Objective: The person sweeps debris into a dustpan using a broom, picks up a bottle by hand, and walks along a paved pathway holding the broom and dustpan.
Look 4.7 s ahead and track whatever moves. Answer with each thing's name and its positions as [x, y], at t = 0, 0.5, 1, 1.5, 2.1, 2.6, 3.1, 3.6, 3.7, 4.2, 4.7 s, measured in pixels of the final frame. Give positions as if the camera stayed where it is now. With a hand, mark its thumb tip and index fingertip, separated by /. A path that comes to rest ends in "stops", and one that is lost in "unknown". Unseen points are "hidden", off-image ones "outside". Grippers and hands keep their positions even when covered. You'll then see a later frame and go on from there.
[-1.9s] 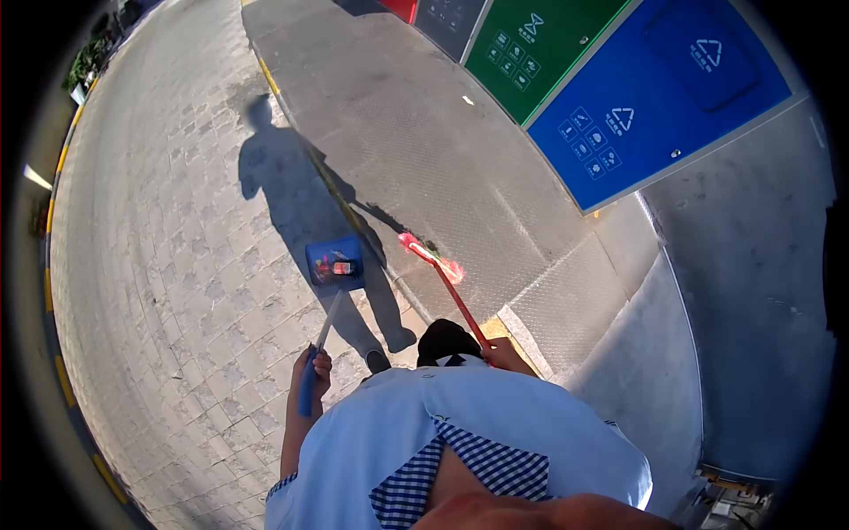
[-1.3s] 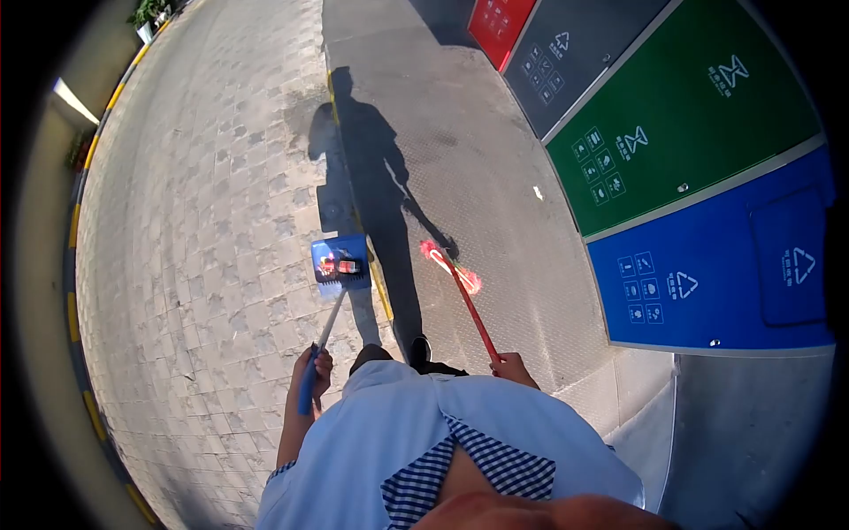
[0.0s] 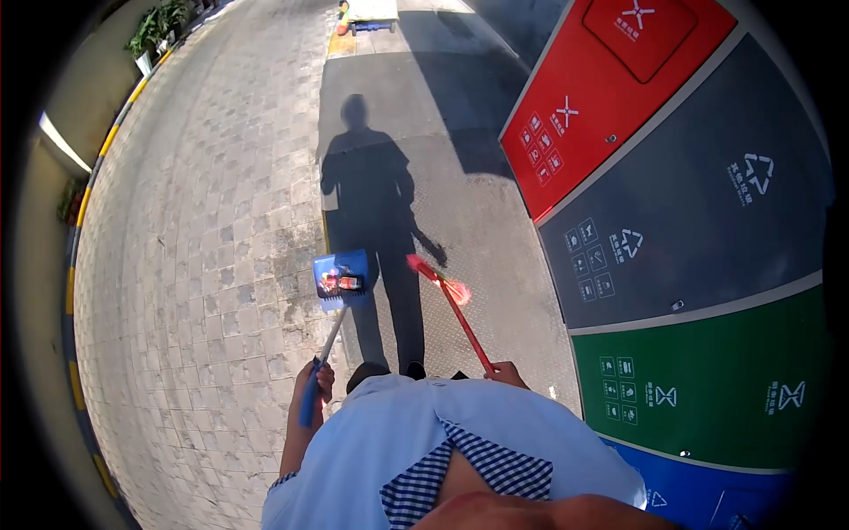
red broom with pink and green bristles: [454, 305] [441, 153] [438, 75] [429, 34] [415, 13] [411, 11] [398, 8] outside outside outside outside
blue long-handled dustpan: [344, 291] [358, 125] [384, 52] [383, 21] [386, 8] [392, 7] [384, 6] [386, 2] outside outside outside
left hand: [316, 358]/[322, 365] [325, 159]/[330, 160] [358, 65]/[362, 65] [367, 29]/[369, 29] [378, 12]/[379, 11] [385, 9]/[386, 7] [379, 9]/[380, 7] [381, 4]/[384, 4] [383, 1]/[386, 1] outside outside
right hand: [485, 376]/[487, 374] [461, 198]/[462, 201] [452, 95]/[452, 98] [438, 43]/[438, 46] [422, 17]/[423, 19] [416, 13]/[416, 14] [409, 7]/[409, 9] [415, 0]/[415, 1] outside/[418, 1] outside outside

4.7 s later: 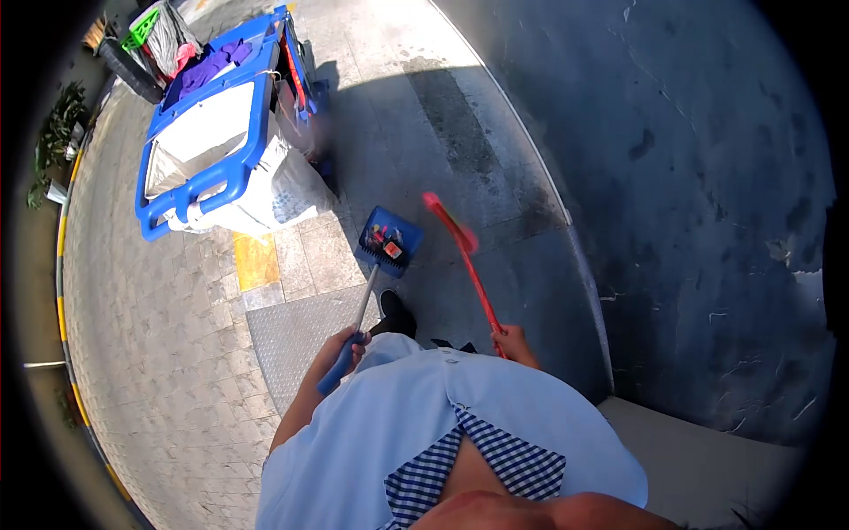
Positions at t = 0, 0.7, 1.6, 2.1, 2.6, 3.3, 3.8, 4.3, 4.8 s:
red broom with pink and green bristles: [472, 272] [488, 127] [449, 29] [424, 8] [431, 2] [427, 5] [427, 5] [418, 3] outside
blue long-handled dustpan: [385, 252] [405, 48] outside outside outside [290, 8] [287, 8] outside outside
left hand: [353, 327]/[367, 341] [374, 73]/[387, 80] outside outside outside/[384, 4] [391, 31]/[385, 34] [395, 33]/[390, 36] [411, 14]/[407, 15] [435, 5]/[429, 5]
right hand: [493, 336]/[492, 338] [513, 173]/[512, 177] [482, 50]/[482, 52] [464, 19]/[465, 21] [464, 11]/[464, 12] [463, 12]/[464, 13] [463, 9]/[463, 11] [458, 6]/[459, 8] [447, 1]/[448, 3]

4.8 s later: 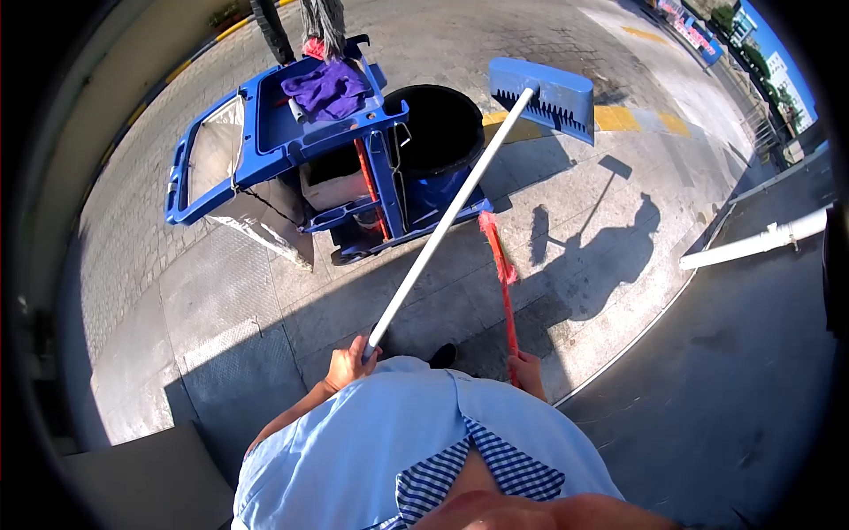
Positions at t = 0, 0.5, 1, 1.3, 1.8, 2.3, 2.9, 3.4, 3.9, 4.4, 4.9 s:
red broom with pink and green bristles: [505, 286] [466, 291] [406, 291] [385, 289] [351, 296] [265, 275] [250, 293] [240, 311] [200, 329] [133, 306] [112, 252]
blue long-handled dustpan: [533, 98] [288, 15] [175, 81] [197, 86] [216, 93] [212, 81] stops
left hand: [374, 355]/[370, 347] [286, 365]/[282, 360] [210, 316]/[205, 313] [189, 261]/[183, 260] [193, 235]/[187, 237] [69, 366]/[81, 375] [69, 374]/[79, 380] [74, 403]/[86, 406] [86, 374]/[90, 367] [149, 327]/[146, 313] [132, 259]/[131, 255]
right hand: [511, 358]/[509, 360] [477, 354]/[477, 357] [430, 354]/[431, 357] [409, 354]/[412, 355] [378, 359]/[384, 357] [349, 337]/[357, 332] [330, 336]/[338, 330] [321, 343]/[326, 335] [250, 354]/[249, 347] [177, 343]/[174, 329] [135, 300]/[137, 281]

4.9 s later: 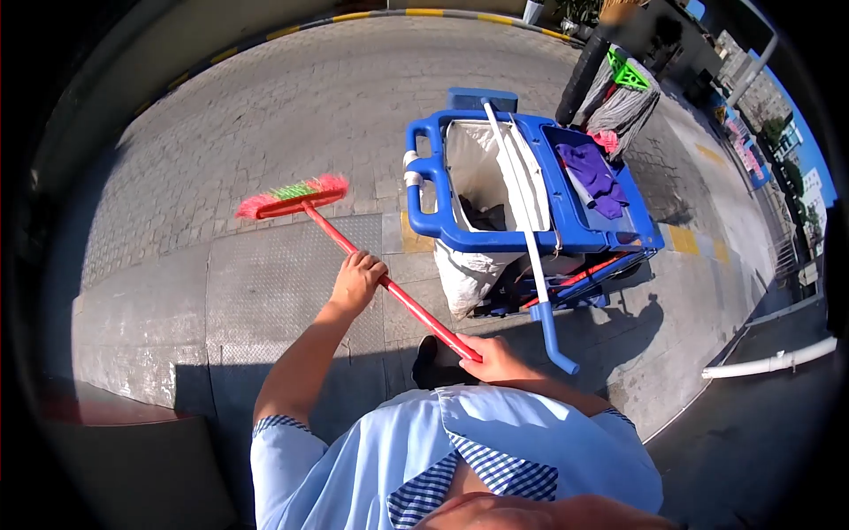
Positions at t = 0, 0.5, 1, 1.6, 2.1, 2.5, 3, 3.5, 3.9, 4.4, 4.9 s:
red broom with pink and green bristles: [352, 250] [423, 126] [435, 87] [442, 91] [458, 90] [467, 98] [461, 93] [475, 74] [500, 82] [507, 90] [495, 67]
blue long-handled dustpan: [484, 103] [484, 103] [484, 103] [484, 103] [484, 103] [484, 103] [498, 93] [493, 90] [491, 89] [496, 96] [475, 74]
left hand: [381, 277]/[383, 270] [438, 167]/[444, 162] [438, 126]/[450, 129] [442, 130]/[454, 132] [464, 130]/[474, 133] [472, 133]/[484, 133] [462, 125]/[473, 122] [470, 104]/[475, 104] [491, 104]/[504, 98] [494, 109]/[490, 83] [471, 98]/[473, 97]
right hand: [463, 363]/[458, 334] [480, 272]/[485, 245] [435, 203]/[453, 188] [426, 191]/[445, 174] [461, 181]/[478, 169] [505, 162]/[520, 163] [487, 160]/[493, 167] [480, 152]/[486, 158] [476, 148]/[486, 154] [464, 149]/[476, 152] [456, 129]/[460, 132]

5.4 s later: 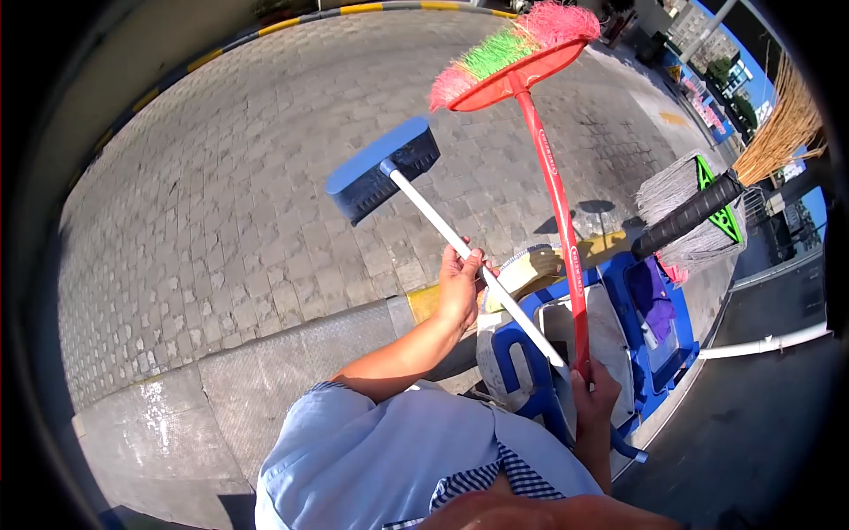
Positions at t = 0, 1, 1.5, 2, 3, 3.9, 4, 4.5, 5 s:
red broom with pink and green bristles: [552, 179] [352, 81] [340, 49] [323, 59] [301, 20] outside outside outside outside
blue long-handled dustpan: [386, 170] [254, 284] [260, 222] [257, 132] [256, 47] [295, 11] [301, 7] outside outside
left hand: [476, 253]/[469, 242] [278, 265]/[281, 264] [245, 219]/[248, 224] [243, 124]/[243, 124] [248, 47]/[248, 47] [289, 6]/[289, 6] [296, 2]/[295, 2] outside outside
right hand: [579, 373]/[583, 361] [419, 173]/[422, 171] [375, 96]/[375, 99] [338, 77]/[339, 80] [306, 23]/[306, 25] outside outside outside outside

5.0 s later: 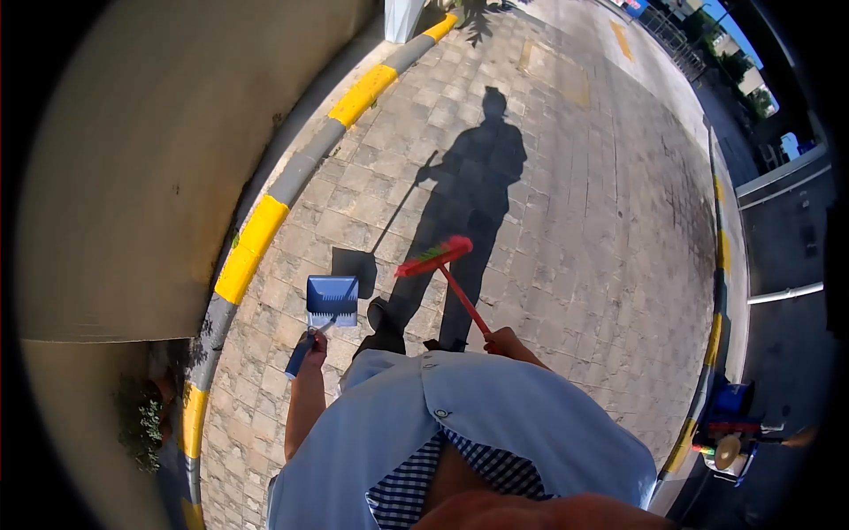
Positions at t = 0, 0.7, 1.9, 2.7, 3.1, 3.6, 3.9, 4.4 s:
red broom with pink and green bristles: [456, 289] [445, 124] [443, 34] [434, 24] [434, 27] [422, 33] [416, 39] [404, 47]
blue long-handled dustpan: [332, 303] [343, 119] [365, 53] [376, 45] [377, 44] [373, 54] [371, 50] [364, 60]
left hand: [307, 329]/[309, 330] [317, 137]/[318, 139] [359, 61]/[365, 62] [373, 49]/[378, 48] [369, 51]/[372, 50] [367, 63]/[369, 63] [363, 60]/[367, 60] [366, 70]/[366, 72]
right hand: [483, 334]/[485, 341] [466, 146]/[468, 153] [452, 40]/[454, 41] [443, 30]/[444, 31] [445, 33]/[445, 35] [441, 36]/[440, 38] [431, 45]/[431, 46] [433, 48]/[432, 50]

